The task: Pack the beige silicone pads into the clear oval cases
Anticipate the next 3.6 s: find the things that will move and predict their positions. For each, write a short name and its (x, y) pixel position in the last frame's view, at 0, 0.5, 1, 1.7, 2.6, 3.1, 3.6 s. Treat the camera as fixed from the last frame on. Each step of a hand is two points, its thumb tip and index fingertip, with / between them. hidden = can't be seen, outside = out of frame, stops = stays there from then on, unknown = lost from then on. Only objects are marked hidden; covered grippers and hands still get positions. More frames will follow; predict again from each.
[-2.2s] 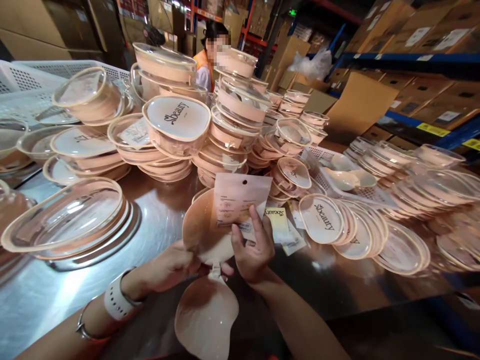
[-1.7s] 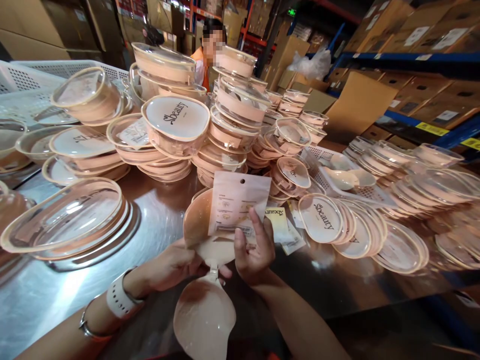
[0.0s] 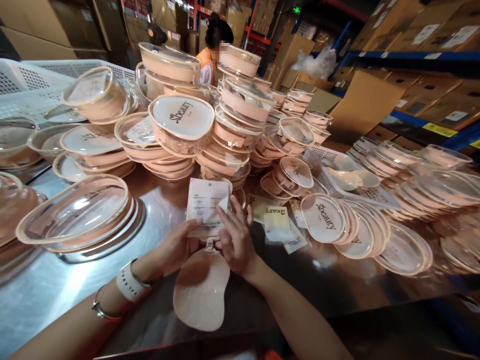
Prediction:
beige silicone pad pair: (205, 268) (194, 250) (192, 252) (206, 201) (227, 203) (238, 204) (236, 214)
small labelled sachet: (207, 207) (191, 194) (191, 195) hidden hidden hidden hidden
clear oval case: (75, 214) (75, 214) (75, 214) (75, 214) (75, 214) (75, 214) (165, 201)
left hand: (203, 222)/(215, 223) (193, 211)/(205, 216) (193, 215)/(207, 220) (207, 219)/(212, 202) (217, 248)/(208, 192) (169, 210)/(168, 179) (180, 204)/(191, 196)
right hand: (224, 229)/(217, 205) (211, 245)/(206, 252) (213, 249)/(209, 255) (220, 222)/(240, 191) unknown

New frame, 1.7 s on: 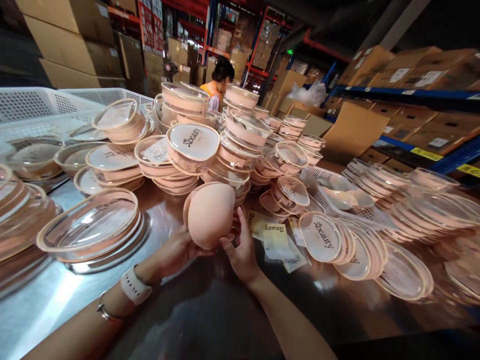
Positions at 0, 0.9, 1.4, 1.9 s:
beige silicone pad pair: (210, 215) (229, 218) (239, 219) (236, 228)
clear oval case: (90, 225) (90, 225) (90, 225) (172, 214)
left hand: (210, 232)/(215, 216) (219, 260)/(213, 207) (175, 223)/(176, 193) (185, 217)/(195, 211)

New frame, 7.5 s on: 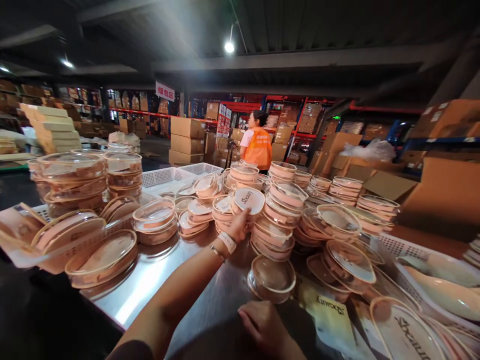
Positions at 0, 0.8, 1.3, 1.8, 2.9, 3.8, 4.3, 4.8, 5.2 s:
clear oval case with Sbeauty card: (247, 203) (215, 286) (228, 316) (209, 317) (209, 314) (180, 278) stops
beige silicone pad pair: hidden hidden hidden hidden hidden (217, 318) (201, 298) (211, 336) (229, 329)
small labelled sachet: hidden hidden hidden hidden hidden hidden (242, 296) (254, 339) (250, 337)
left hand: (253, 205)/(255, 212) (226, 308)/(227, 298) (194, 329)/(203, 294) (193, 321)/(191, 292) (192, 312)/(189, 286) (198, 322)/(205, 309) (198, 298)/(192, 290) (202, 345)/(195, 330) (214, 348)/(225, 314)

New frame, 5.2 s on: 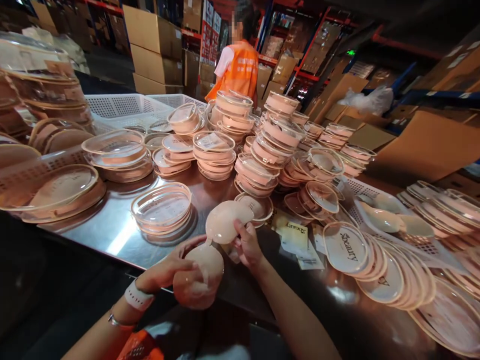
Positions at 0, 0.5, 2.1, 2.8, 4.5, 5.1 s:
beige silicone pad pair: (212, 248) (209, 247) (217, 258) (203, 274) (423, 233) (436, 231)
small labelled sachet: (232, 253) (222, 241) (245, 253) (252, 285) (307, 263) (307, 263)
left hand: (198, 262)/(209, 238) (203, 267)/(213, 247) (204, 279)/(219, 259) (208, 244)/(203, 239) (214, 251)/(214, 252) unknown
right hand: (234, 218)/(233, 224) (232, 218)/(234, 222) (237, 222)/(243, 201) (226, 230)/(220, 226) (402, 228)/(403, 225) (248, 258)/(244, 250)

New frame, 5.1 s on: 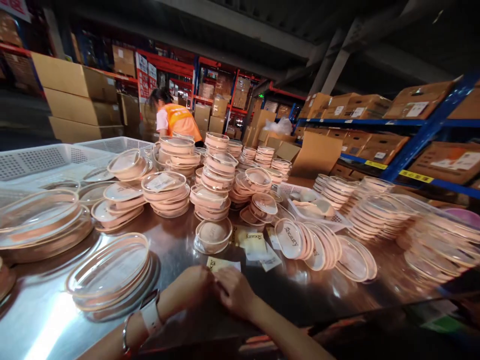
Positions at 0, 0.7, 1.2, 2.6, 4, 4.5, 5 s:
clear oval case with Sbeauty card: (110, 272) (110, 272) (44, 231) (43, 196) stops
clear oval case: (213, 235) (213, 235) (213, 233) (203, 225) (191, 236) (196, 244) (181, 235)
beige silicone pad pair: hidden hidden hidden (204, 224) (192, 238) (197, 241) (193, 240)
right hand: (218, 282)/(213, 275) (201, 248)/(197, 236) (206, 252)/(199, 236) (206, 244)/(198, 242) (212, 234)/(208, 238) unknown

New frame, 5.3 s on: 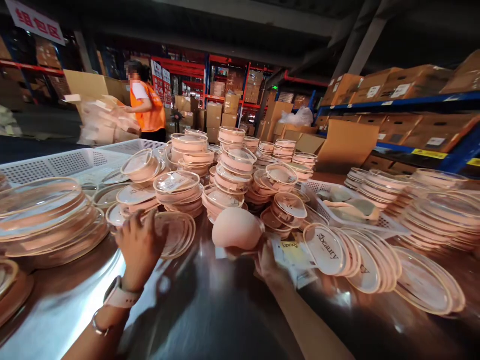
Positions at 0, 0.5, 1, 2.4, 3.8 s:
clear oval case: (169, 234) (159, 241) stops
beige silicone pad pair: (238, 230) (213, 288) (204, 263) (208, 285) (223, 252)
small labelled sachet: (225, 252) (192, 329) (192, 329) (209, 232) hidden
left hand: (170, 223)/(164, 212) (205, 247)/(207, 243) (200, 240)/(211, 248) (208, 258)/(219, 263) (216, 269)/(218, 243)
right hand: (256, 230)/(247, 237) (213, 282)/(210, 272) (219, 265)/(216, 273) (222, 282)/(216, 292) (205, 292)/(241, 242)

